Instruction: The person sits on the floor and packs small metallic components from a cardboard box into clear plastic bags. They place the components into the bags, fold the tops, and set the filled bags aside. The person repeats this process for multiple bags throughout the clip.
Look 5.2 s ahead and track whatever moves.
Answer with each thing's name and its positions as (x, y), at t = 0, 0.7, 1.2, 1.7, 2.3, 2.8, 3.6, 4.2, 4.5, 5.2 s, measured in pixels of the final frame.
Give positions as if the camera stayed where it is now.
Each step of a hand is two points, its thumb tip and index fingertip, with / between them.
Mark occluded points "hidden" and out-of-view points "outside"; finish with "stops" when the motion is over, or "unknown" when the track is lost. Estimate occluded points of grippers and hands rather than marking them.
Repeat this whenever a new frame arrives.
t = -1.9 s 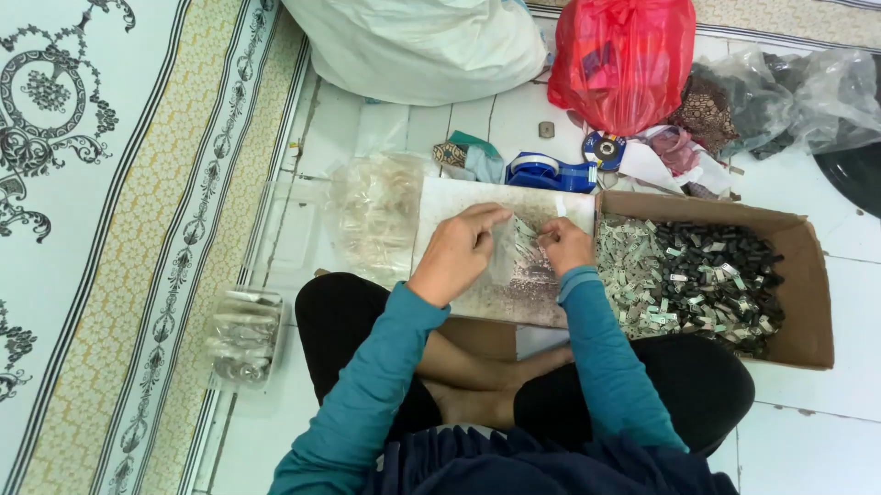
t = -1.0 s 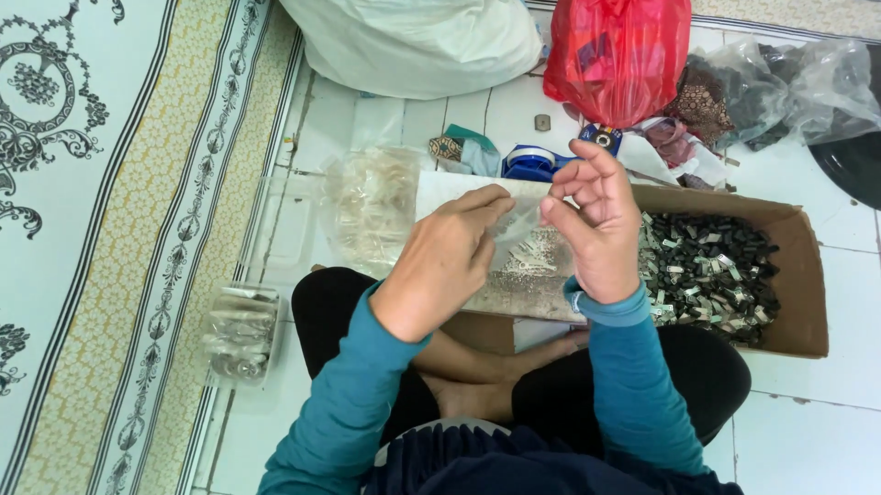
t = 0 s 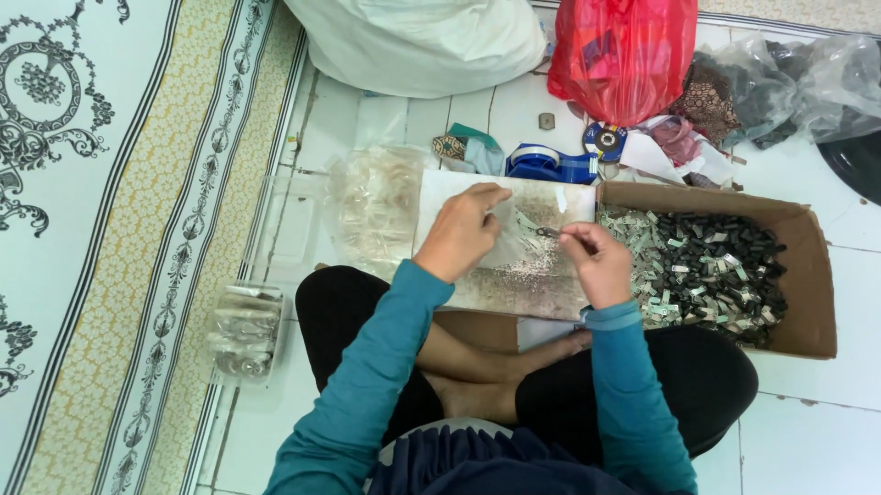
clear plastic bag: (507, 238) (471, 240) (509, 246) (524, 235) (474, 242) (524, 232) (477, 242) (510, 230) (459, 232) (513, 238)
left hand: (489, 215)/(511, 191) (436, 227)/(464, 186) (496, 233)/(507, 210) (505, 218)/(520, 193) (447, 224)/(467, 189) (508, 217)/(518, 192) (457, 228)/(478, 200) (490, 214)/(501, 188) (429, 228)/(446, 188) (500, 225)/(509, 202)
right hand: (558, 236)/(560, 228) (540, 213)/(537, 205) (533, 238)/(537, 235) (538, 217)/(541, 187) (531, 253)/(534, 246) (570, 215)/(573, 204) (535, 255)/(535, 247) (527, 209)/(525, 195) (527, 220)/(530, 207) (550, 215)/(558, 208)

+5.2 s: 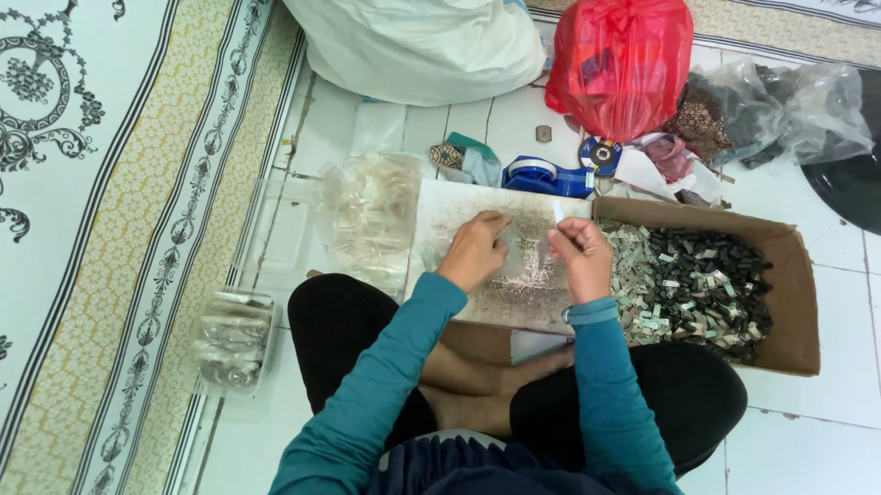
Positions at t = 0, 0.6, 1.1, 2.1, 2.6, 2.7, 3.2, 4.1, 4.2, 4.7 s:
clear plastic bag: (515, 254) (466, 252) (476, 264) (471, 271) (494, 249) (498, 248) (483, 244) (500, 250) (503, 246) (494, 241)
left hand: (502, 241)/(511, 217) (434, 247)/(450, 208) (452, 255)/(471, 221) (438, 277)/(460, 230) (477, 237)/(485, 208) (480, 235)/(488, 207) (461, 234)/(471, 201) (480, 235)/(487, 206) (486, 230)/(493, 202) (472, 232)/(485, 193)
right hand: (552, 232)/(560, 225) (515, 241)/(518, 231) (527, 252)/(527, 233) (505, 261)/(509, 256) (532, 244)/(535, 240) (545, 231)/(543, 227) (531, 210)/(532, 198) (534, 220)/(540, 214) (553, 201)/(565, 199) (517, 263)/(525, 257)

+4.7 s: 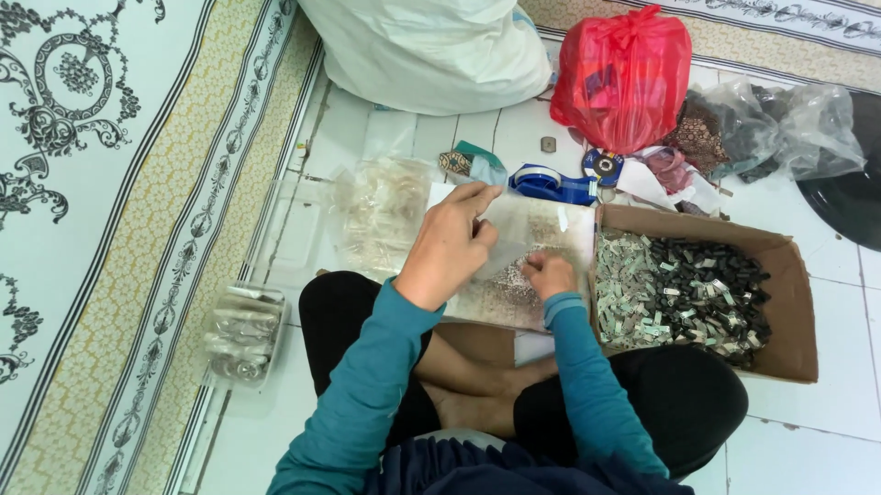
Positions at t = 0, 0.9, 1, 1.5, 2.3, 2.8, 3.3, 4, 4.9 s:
clear plastic bag: (505, 234) (504, 213) (504, 213) (493, 212) (495, 195) (503, 151) (476, 270) (481, 277) (478, 264)
small metallic component: hidden (560, 211) (550, 191) hidden hidden hidden hidden hidden hidden
left hand: (485, 224)/(498, 189) (490, 198)/(499, 170) (490, 196)/(498, 169) (480, 191)/(487, 164) (412, 217)/(416, 193) (399, 226)/(402, 205) (452, 238)/(458, 224) (473, 303)/(485, 276) (459, 315)/(469, 306)
right hand: (522, 267)/(529, 262) (567, 192)/(574, 190) (551, 174)/(561, 167) (471, 248)/(483, 212) (497, 205)/(495, 195) (503, 168)/(502, 159) (500, 305)/(493, 295) (486, 332)/(475, 317) (464, 313)/(459, 304)

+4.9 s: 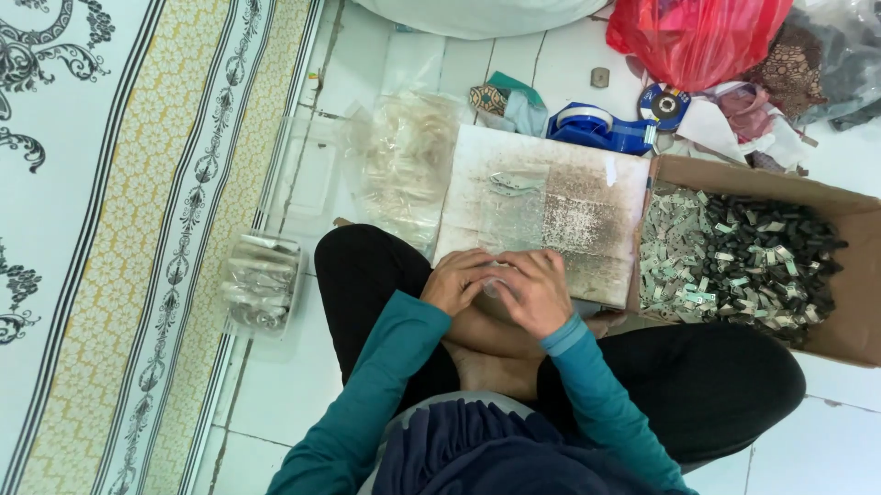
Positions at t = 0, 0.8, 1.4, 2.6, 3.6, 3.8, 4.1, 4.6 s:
left hand: (487, 280)/(498, 271) (495, 270)/(503, 262) (489, 250)/(482, 215) (504, 267)/(504, 263) (496, 241)/(501, 241) (509, 264)/(510, 255) (507, 262)/(505, 257) (492, 248)/(499, 246)
right hand: (493, 282)/(489, 273) (528, 277)/(523, 266) (536, 250)/(550, 222) (516, 262)/(533, 244) (537, 243)/(539, 242) (540, 244)/(532, 240) (529, 266)/(532, 255) (536, 249)/(532, 245)

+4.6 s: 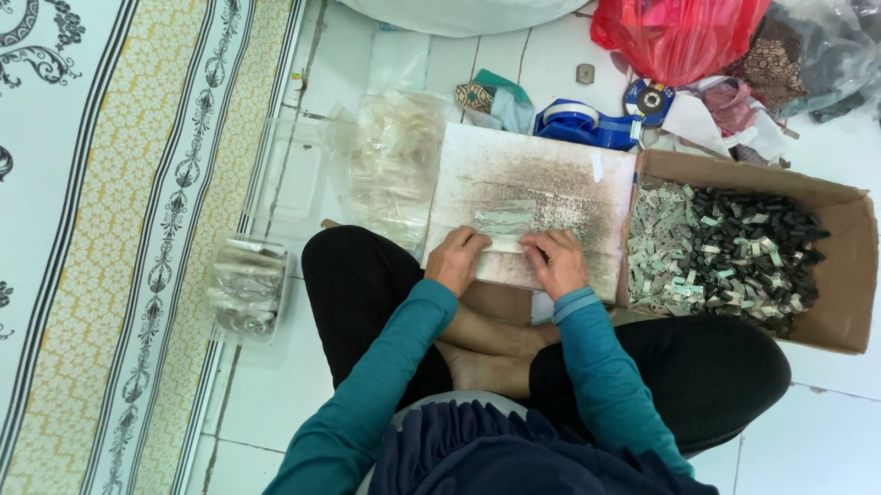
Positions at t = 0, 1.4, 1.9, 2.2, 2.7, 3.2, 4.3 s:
left hand: (481, 246)/(488, 244) (491, 241)/(493, 235) (505, 259)/(518, 235) stops
right hand: (526, 246)/(521, 241) (523, 243)/(526, 235) (522, 241)/(524, 233) (592, 176)/(591, 168) (633, 127)/(626, 120) (632, 122)/(628, 125) (646, 139)/(672, 113)

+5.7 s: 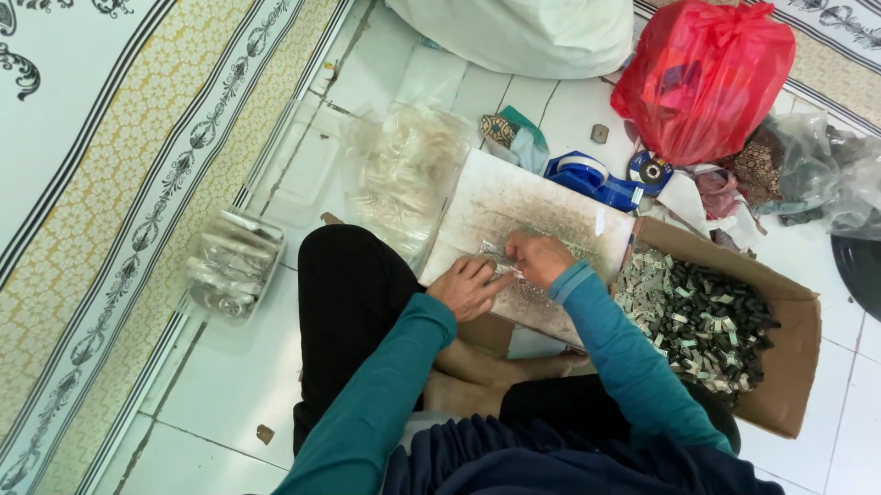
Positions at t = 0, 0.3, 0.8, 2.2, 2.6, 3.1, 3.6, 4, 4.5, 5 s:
clear plastic bag: (498, 261) (498, 262) (506, 264) (205, 294) hidden hidden hidden hidden hidden hidden
pale blue-grey cloth: (527, 151) (527, 151) (527, 151) (527, 151) (527, 151) (526, 143) (526, 131) (520, 247) (520, 279) (540, 261)
left hand: (495, 291)/(513, 275) (492, 291)/(506, 275) (500, 283)/(494, 275) (205, 316)/(197, 301) (289, 241)/(294, 224) (484, 246)/(497, 241) (481, 239)/(495, 234) (515, 247)/(516, 246) (541, 282)/(542, 280) (546, 268)/(551, 267)
right hand: (516, 267)/(514, 256) (515, 265)/(514, 251) (522, 274)/(526, 263) (232, 290)/(224, 282) (363, 220)/(357, 209) (511, 154)/(517, 152) (566, 112)/(540, 124) (569, 280)/(564, 246) (546, 306)/(532, 299) (574, 294)/(564, 299)

